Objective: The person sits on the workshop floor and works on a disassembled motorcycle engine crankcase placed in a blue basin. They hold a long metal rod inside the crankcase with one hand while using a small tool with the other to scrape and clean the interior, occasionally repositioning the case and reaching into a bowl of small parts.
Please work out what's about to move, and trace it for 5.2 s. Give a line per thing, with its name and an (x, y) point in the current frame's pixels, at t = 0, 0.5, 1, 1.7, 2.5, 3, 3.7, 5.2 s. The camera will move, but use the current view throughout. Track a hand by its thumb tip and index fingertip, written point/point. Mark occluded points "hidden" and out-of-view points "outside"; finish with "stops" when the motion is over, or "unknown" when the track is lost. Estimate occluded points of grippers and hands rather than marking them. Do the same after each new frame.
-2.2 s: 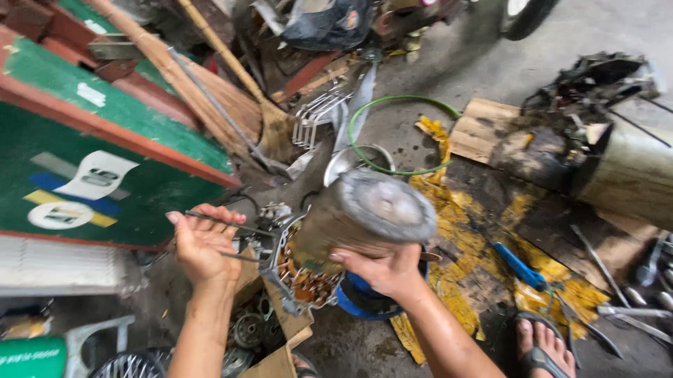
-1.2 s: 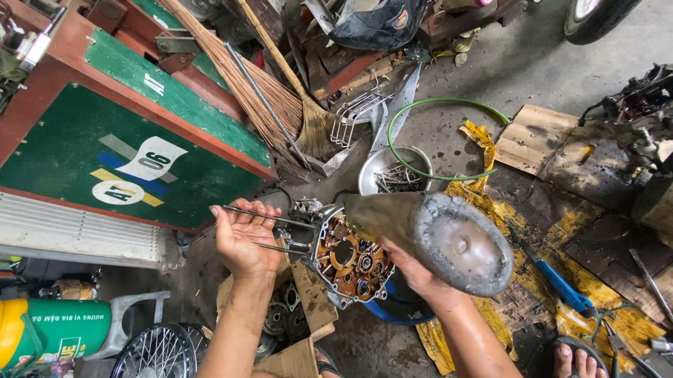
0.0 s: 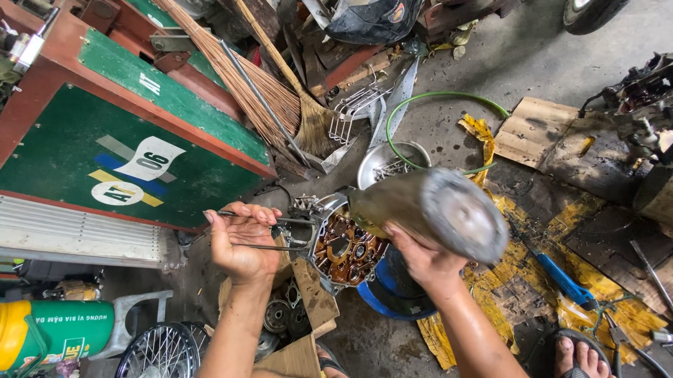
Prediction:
translucent plastic bottle: (433, 213) (378, 245) (357, 246) (418, 197) (495, 167) (448, 180) (469, 170) (511, 235)
shallow crankcase half with orange-stained interior: (345, 247) (329, 258) (325, 249) (337, 236) (352, 225) (349, 238) (338, 251) (319, 267)
left hand: (203, 214)/(244, 213) (210, 211)/(251, 212) (205, 213)/(245, 212) (219, 236)/(268, 232) (292, 301)/(309, 280) (271, 299)/(297, 278) (225, 297)/(265, 281) (301, 235)/(319, 241)
right hand: (394, 239)/(433, 215) (365, 280)/(366, 240) (347, 281)/(359, 226) (390, 226)/(422, 187) (467, 182)/(492, 169) (422, 212)/(454, 170) (457, 181)/(477, 168) (515, 259)/(496, 249)

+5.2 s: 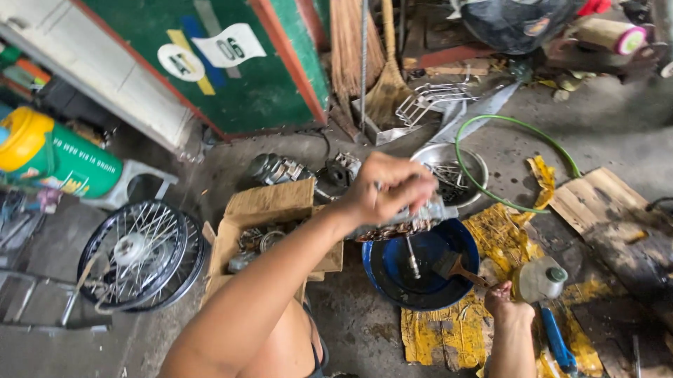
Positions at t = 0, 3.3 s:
shallow crankcase half with orange-stained interior: (405, 220) (233, 208)
left hand: (426, 182)/(428, 196) (309, 226)/(297, 200)

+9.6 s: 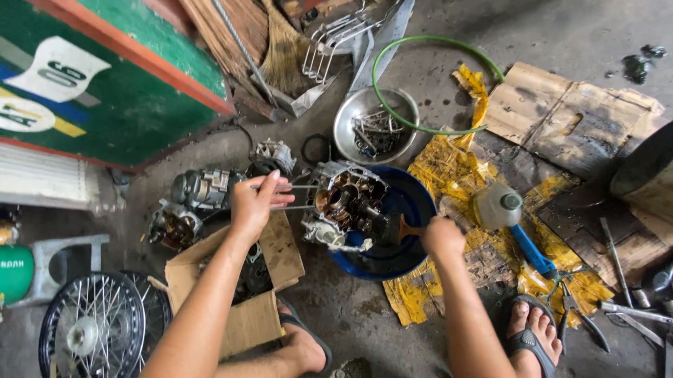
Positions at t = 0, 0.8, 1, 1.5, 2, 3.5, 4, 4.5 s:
wooden-handled paintbrush: (403, 229) (376, 216) (344, 212) (355, 219) (354, 218) (340, 211) (343, 206) (355, 203)
right hand: (427, 228)/(432, 226) (382, 219)/(386, 213) (354, 217)/(356, 211) (354, 223)/(353, 216) (357, 223)/(354, 216) (352, 226)/(345, 218) (356, 226)/(347, 214) (361, 217)/(359, 207)

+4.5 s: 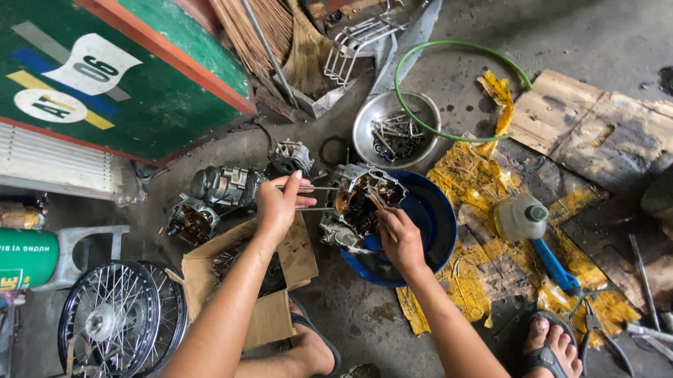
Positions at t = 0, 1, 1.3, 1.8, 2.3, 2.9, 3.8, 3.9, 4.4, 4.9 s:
wooden-handled paintbrush: (377, 204) (430, 225) (409, 196) (387, 191) (373, 187) (405, 199) (384, 198) (389, 187) (411, 194) (426, 204)
right hand: (381, 218)/(380, 207) (434, 222)/(436, 222) (412, 206)/(409, 195) (397, 209)/(390, 201) (385, 199)/(378, 194) (401, 201)/(401, 193) (388, 200)/(386, 191) (388, 199)/(385, 192) (408, 200)/(407, 193) (418, 205)/(419, 201)

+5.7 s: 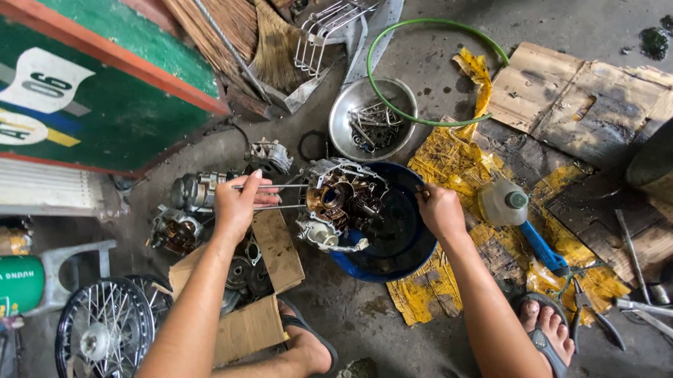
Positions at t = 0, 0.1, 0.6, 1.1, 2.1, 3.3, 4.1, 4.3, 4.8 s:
wooden-handled paintbrush: (422, 193) (417, 196) (371, 188) (360, 184) (353, 178) (373, 189) (415, 193) (413, 207) (373, 189)
right hand: (418, 191)/(423, 196) (414, 195)/(418, 197) (372, 198)/(366, 188) (364, 190)/(361, 182) (362, 193)/(358, 185) (382, 198)/(378, 191) (412, 192)/(413, 194) (414, 202)/(417, 207) (376, 191)/(377, 186)

